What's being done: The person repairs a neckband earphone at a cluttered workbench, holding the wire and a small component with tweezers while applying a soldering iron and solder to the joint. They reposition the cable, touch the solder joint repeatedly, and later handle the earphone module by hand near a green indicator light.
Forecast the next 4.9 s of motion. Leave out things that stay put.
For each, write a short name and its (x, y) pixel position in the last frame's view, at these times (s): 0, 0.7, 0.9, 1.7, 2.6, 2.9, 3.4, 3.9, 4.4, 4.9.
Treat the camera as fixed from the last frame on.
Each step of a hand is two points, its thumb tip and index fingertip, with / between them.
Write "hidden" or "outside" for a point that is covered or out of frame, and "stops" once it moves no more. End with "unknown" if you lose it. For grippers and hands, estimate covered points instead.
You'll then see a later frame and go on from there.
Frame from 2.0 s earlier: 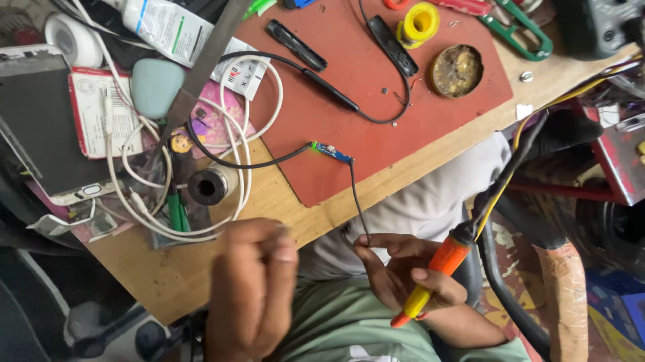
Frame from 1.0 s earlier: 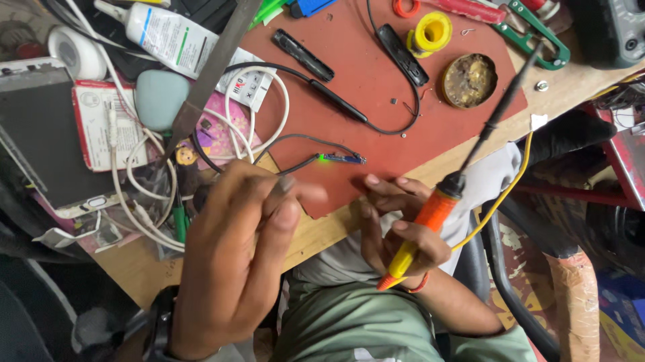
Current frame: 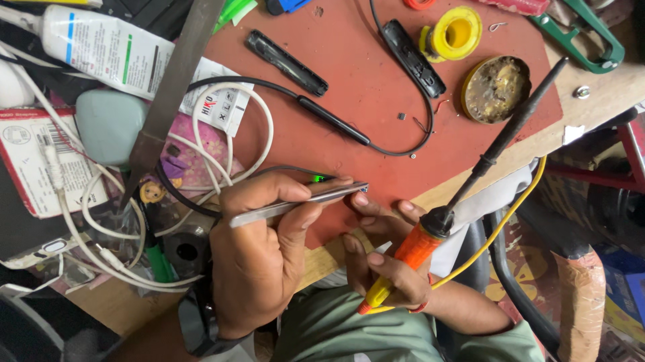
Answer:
orange-handled soldering iron: (438, 221) (443, 180) (441, 191) (436, 216) (427, 218) (439, 234) (503, 210) (484, 204) (467, 198) (474, 202)
metal tweezers: (297, 203) (353, 156) (353, 184) (334, 203) (334, 207) (327, 215) (326, 208) (328, 209) (323, 200) (321, 199)
black neckband earphone with exposed blue circuit board: (338, 181) (366, 139) (339, 142) (375, 191) (336, 179) (329, 187) (330, 174) (338, 175) (331, 166) (330, 165)
left hand: (313, 203)/(288, 187) (352, 165)/(342, 144) (362, 178)/(350, 165) (365, 196)/(362, 179) (359, 200)/(350, 190) (354, 204)/(341, 196) (349, 196)/(338, 185) (348, 195)/(346, 193) (348, 186)/(341, 181) (345, 187)/(335, 184)
right hand: (351, 235)/(376, 252) (358, 210)/(379, 211) (362, 221)/(384, 202) (359, 229)/(383, 238) (361, 244)/(371, 243) (400, 259)/(381, 235) (546, 266)/(524, 251) (502, 205)/(483, 197) (490, 193)/(475, 188) (524, 205)/(495, 192)

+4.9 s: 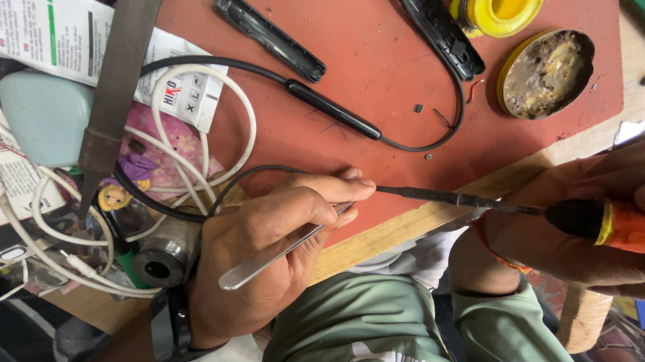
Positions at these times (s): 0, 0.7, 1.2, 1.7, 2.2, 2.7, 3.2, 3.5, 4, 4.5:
metal tweezers: (286, 244) (287, 246) (300, 260) (298, 236) (297, 232) (289, 230) (289, 231) (292, 230) (291, 236) (296, 233)
black neckband earphone with exposed blue circuit board: (302, 172) (305, 175) (315, 183) (315, 172) (312, 164) (309, 163) (306, 166) (308, 164) (307, 171) (316, 168)
left hand: (340, 213)/(317, 212) (342, 201)/(330, 208) (346, 223)/(331, 219) (357, 201)/(339, 202) (355, 189)/(345, 211) (340, 192)/(336, 209) (337, 192)/(333, 211) (339, 191)/(335, 209) (338, 196)/(333, 209) (342, 198)/(338, 213)
right hand: outside/(621, 203) outside/(597, 215) unknown

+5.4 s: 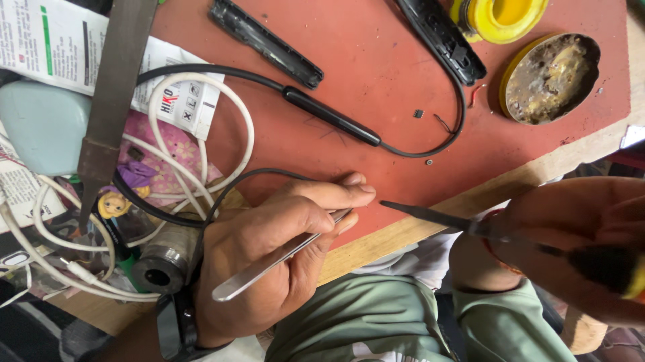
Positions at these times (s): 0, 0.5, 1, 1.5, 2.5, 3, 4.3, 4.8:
metal tweezers: (280, 254) (290, 252) (283, 256) (329, 299) (287, 324) (289, 323) (295, 315) (299, 322)
black neckband earphone with exposed blue circuit board: (304, 179) (316, 177) (311, 183) (375, 215) (310, 231) (315, 227) (323, 218) (327, 224)
left hand: (328, 211)/(322, 221) (337, 214)/(326, 217) (328, 214)/(326, 229) (390, 252)/(373, 258) (343, 273)/(329, 290) (355, 265)/(339, 284) (347, 265)/(344, 276) (358, 268)/(342, 281)

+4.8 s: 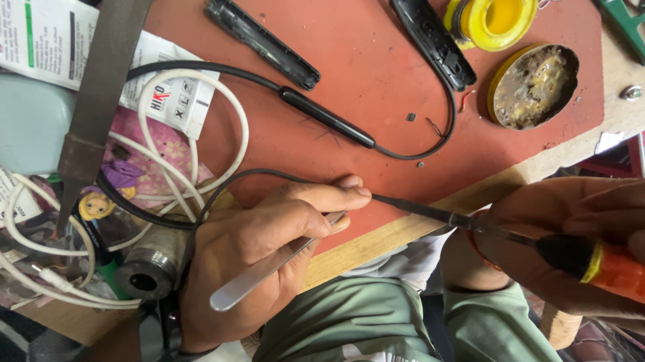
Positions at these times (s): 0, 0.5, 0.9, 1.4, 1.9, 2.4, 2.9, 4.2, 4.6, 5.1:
orange-handled soldering iron: (561, 252) (551, 268) (572, 271) (549, 258) (571, 259) (548, 256) (535, 281) (555, 264) stops
metal tweezers: (278, 258) (279, 264) (271, 270) (267, 262) (267, 268) (265, 268) (259, 278) (264, 277) (259, 271) (256, 270)
black neckband earphone with exposed blue circuit board: (302, 180) (304, 186) (294, 187) (293, 179) (292, 183) (290, 185) (284, 193) (291, 193) (292, 189) (286, 188)
left hand: (328, 216)/(314, 225) (328, 221)/(315, 235) (317, 235)/(306, 231) (315, 232)/(303, 222) (316, 240)/(307, 227) (312, 240)/(302, 223) (309, 251)/(298, 232) (310, 239)/(301, 238) (306, 228)/(297, 244) (307, 224)/(293, 241)
right hand: (632, 271)/(597, 245) (617, 289)/(611, 267) (586, 264)/(605, 257) (550, 239)/(594, 250) (524, 227)/(591, 253) (499, 219)/(591, 261) (543, 256)/outside (480, 218)/(475, 201) (511, 262)/(501, 233) (531, 235)/(491, 220)

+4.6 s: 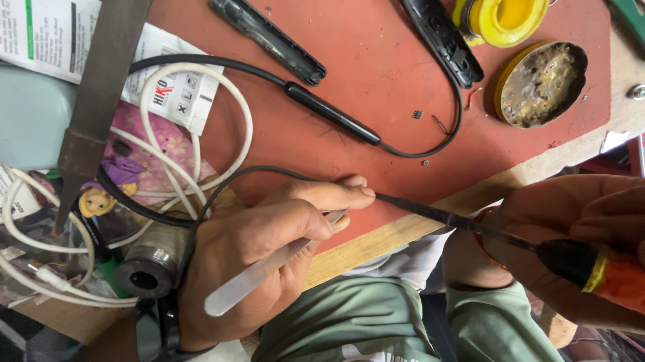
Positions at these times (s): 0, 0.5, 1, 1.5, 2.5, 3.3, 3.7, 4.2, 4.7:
orange-handled soldering iron: (564, 258) (564, 260) (580, 260) (613, 245) (575, 196) (573, 195) (595, 199) outside outside
metal tweezers: (275, 260) (272, 259) (279, 263) (273, 258) (258, 230) (253, 229) (247, 232) (298, 252) (338, 253)
black neckband earphone with exposed blue circuit board: (307, 179) (301, 177) (308, 179) (314, 184) (299, 170) (289, 170) (276, 172) (345, 188) (393, 188)
left hand: (321, 218)/(313, 234) (323, 214)/(309, 231) (321, 222)/(318, 238) (314, 223)/(312, 240) (321, 204)/(307, 225) (313, 206)/(304, 227) (307, 211)/(296, 223) (379, 220)/(352, 242) (417, 228)/(384, 230)
right hand: (519, 257)/(508, 228) (539, 229)/(499, 215) outside outside/(618, 243) (629, 211)/(608, 169) outside/(593, 171) outside/(588, 181) outside outside

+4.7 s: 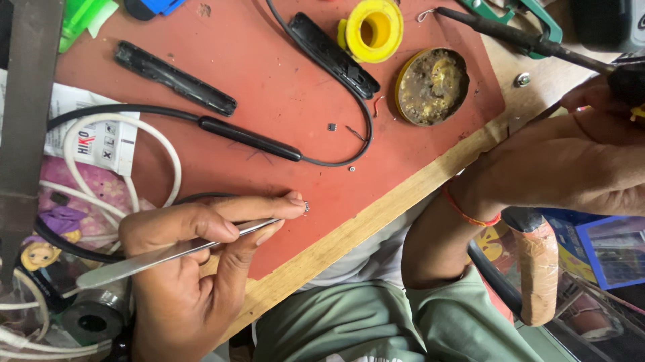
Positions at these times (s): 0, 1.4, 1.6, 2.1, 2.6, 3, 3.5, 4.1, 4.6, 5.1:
orange-handled soldering iron: (627, 80) hidden (474, 179) (443, 185) (443, 184) (431, 188) (421, 192) (423, 189) (467, 190) (473, 229)
metal tweezers: (179, 250) (150, 250) (145, 248) (134, 247) (129, 251) (129, 253) (129, 256) (134, 253) (141, 256) (161, 256)
black neckband earphone with exposed blue circuit board: (227, 195) (167, 202) (197, 151) (180, 151) (171, 156) (169, 160) (167, 164) (173, 163) (152, 207) (181, 198)
left hand: (255, 223)/(222, 228) (209, 232)/(188, 229) (205, 232)/(187, 233) (190, 232)/(178, 239) (183, 239)/(161, 235) (181, 238)/(167, 236) (180, 243)/(163, 240) (184, 239)/(173, 239) (189, 231)/(173, 231) (207, 227)/(187, 229)

